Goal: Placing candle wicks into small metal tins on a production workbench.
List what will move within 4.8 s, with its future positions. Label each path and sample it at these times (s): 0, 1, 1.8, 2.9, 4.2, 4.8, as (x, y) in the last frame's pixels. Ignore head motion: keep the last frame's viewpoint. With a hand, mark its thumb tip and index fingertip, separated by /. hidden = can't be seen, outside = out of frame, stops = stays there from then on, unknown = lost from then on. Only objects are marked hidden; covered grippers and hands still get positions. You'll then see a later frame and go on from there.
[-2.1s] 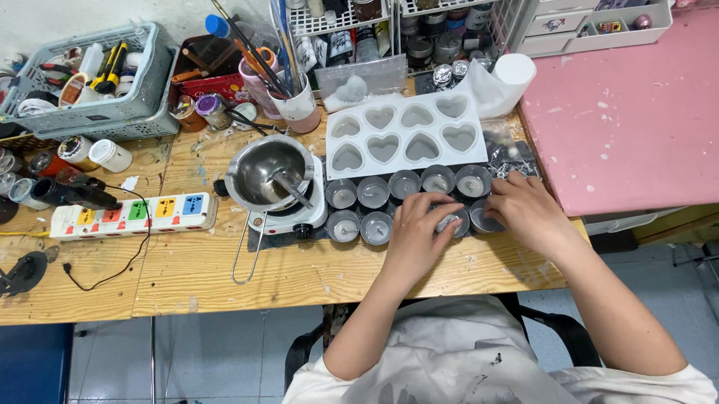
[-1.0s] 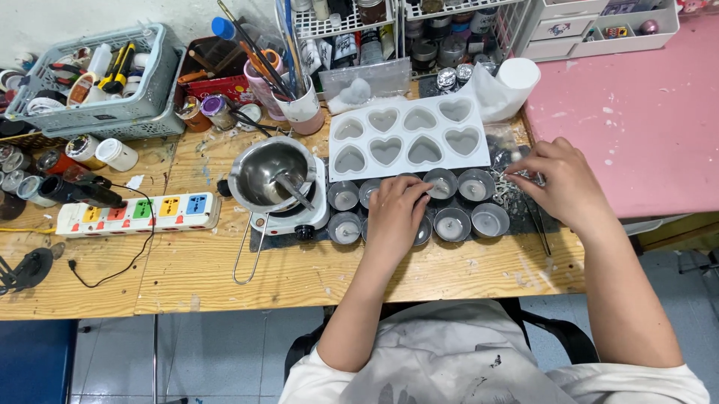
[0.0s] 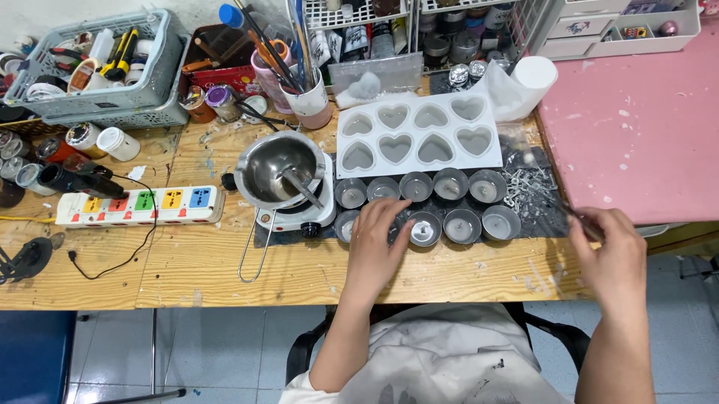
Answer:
metal tweezers: (582, 220) (476, 177) (597, 178) (542, 257) stops
short white candle wick with metal base: hidden hidden hidden hidden (463, 195) (447, 193)
left hand: (412, 226)/(407, 201) (439, 208)/(439, 175) (424, 185)/(426, 161) (434, 185)/(435, 165) (454, 203)/(457, 192) (447, 202)/(450, 190)
right hand: (572, 222)/(580, 216) (478, 179)/(478, 171) (595, 177)/(602, 181) (545, 256)/(536, 237) (477, 200)/(474, 192) (456, 196)/(456, 188)

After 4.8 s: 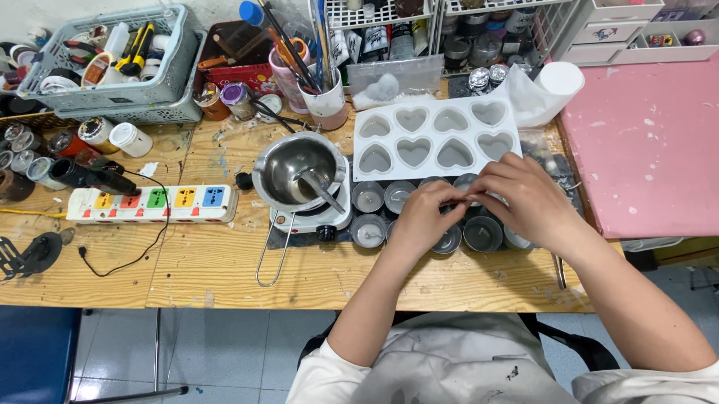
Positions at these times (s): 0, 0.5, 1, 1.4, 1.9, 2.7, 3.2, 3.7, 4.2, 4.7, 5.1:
left hand: (465, 207)/(468, 196) (469, 204)/(468, 192) (458, 207)/(454, 179) stops

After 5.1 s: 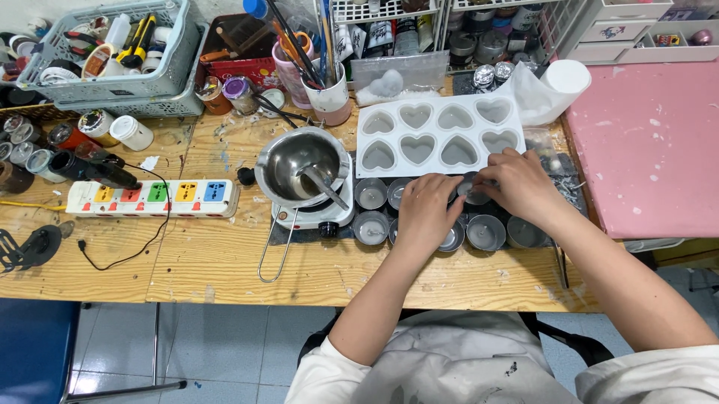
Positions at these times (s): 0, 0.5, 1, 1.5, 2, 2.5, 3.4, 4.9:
metal tweezers: (562, 265) (562, 265) (562, 265) (562, 265) (562, 265) (562, 265) (562, 265) (534, 300)
left hand: (463, 199)/(460, 178) (462, 198)/(459, 179) (462, 199)/(459, 179) (459, 202)/(458, 180) (459, 202)/(459, 180) (443, 186)/(442, 161) (380, 264)/(379, 250) (479, 290)/(500, 264)
right hand: (482, 193)/(482, 187) (480, 191)/(480, 185) (482, 192)/(481, 187) (477, 190)/(480, 187) (479, 191)/(482, 185) (500, 191)/(502, 175) (523, 250)/(530, 238) (516, 291)/(520, 280)

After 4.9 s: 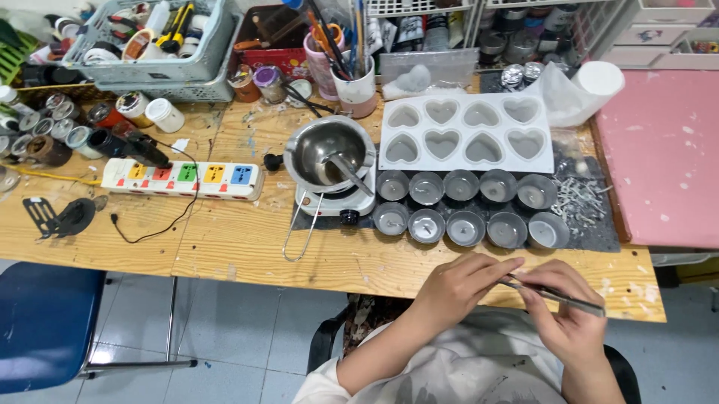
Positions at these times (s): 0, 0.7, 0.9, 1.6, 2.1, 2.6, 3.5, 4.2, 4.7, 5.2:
metal tweezers: (554, 295) (439, 175) (436, 175) (438, 168) (448, 169) (444, 169) (449, 171) (414, 206) (418, 198) (520, 179)
left hand: (497, 284)/(521, 258) (435, 253)/(437, 245) (435, 253)/(438, 245) (435, 254)/(438, 246) (435, 254)/(439, 245) (435, 253)/(438, 244) (436, 254)/(439, 245) (378, 260)/(403, 261) (367, 265)/(397, 265) (367, 263)/(396, 263)
right hand: (535, 287)/(541, 276) (430, 188)/(437, 175) (428, 186)/(434, 174) (427, 179)/(435, 168) (441, 178)/(450, 171) (435, 180)/(443, 170) (443, 181)/(452, 171) (409, 217)/(413, 205) (410, 209)/(417, 202) (513, 182)/(523, 172)

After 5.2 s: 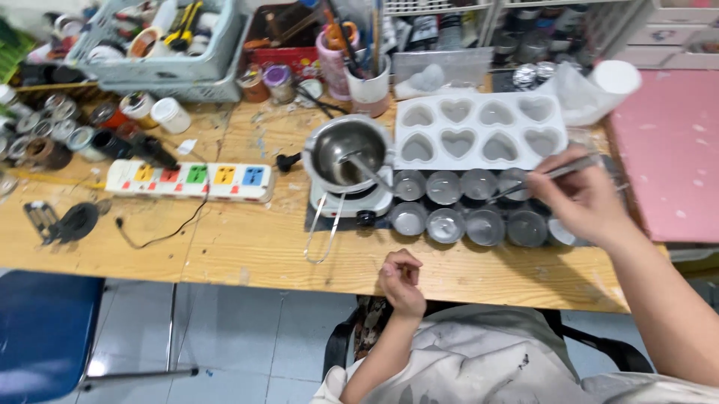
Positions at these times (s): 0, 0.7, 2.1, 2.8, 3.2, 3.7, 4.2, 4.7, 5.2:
metal tweezers: (544, 178) (664, 246) (597, 251) stops
short white candle wick with metal base: hidden hidden (619, 194) (513, 235) (449, 231) (434, 228) (421, 224) (410, 222) (410, 222)
left hand: (386, 266)/(414, 266) (535, 236)/(535, 230) (611, 200)/(614, 188) (507, 247)/(504, 231) (454, 264)/(439, 245) (425, 259)/(416, 261) (427, 260)/(418, 263) (429, 264)/(421, 267) (490, 254)/(478, 255)
right hand: (536, 182)/(546, 172) (646, 235)/(664, 237) (621, 203)/(626, 191) (533, 240)/(531, 229) (458, 236)/(457, 228) (414, 224)/(417, 217) (413, 223)/(418, 218) (433, 207)/(437, 200) (605, 188)/(606, 177)

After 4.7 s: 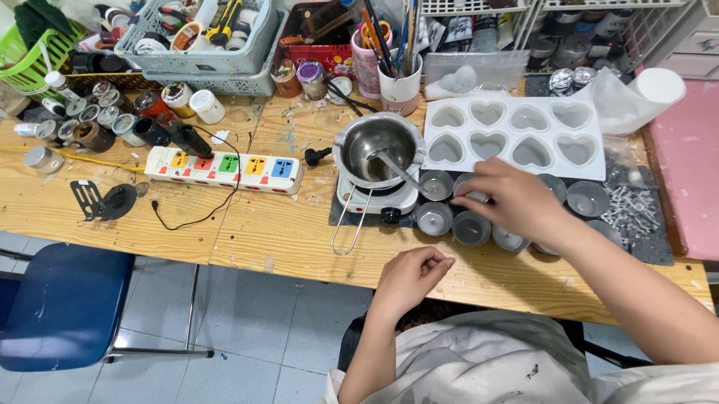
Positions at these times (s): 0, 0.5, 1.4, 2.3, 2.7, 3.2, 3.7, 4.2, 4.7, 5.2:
short white candle wick with metal base: hidden hidden hidden (624, 195) (647, 196) (603, 211) (585, 204) (554, 208) (547, 212) (546, 204)
left hand: (452, 264)/(443, 267) (516, 258)/(503, 258) (604, 205)/(610, 190) (588, 201)/(591, 203) (658, 219)/(645, 194) (595, 216)/(606, 208) (581, 209)/(579, 207) (550, 207)/(545, 209) (541, 212)/(539, 210) (538, 202)/(538, 200)
right hand: (460, 208)/(465, 201) (642, 199)/(644, 188) (607, 203)/(617, 197) (634, 196)/(645, 195) (652, 200)/(654, 199) outside (594, 213)/(596, 206) (568, 218)/(568, 209) (562, 219)/(562, 213) (563, 210)/(562, 202)

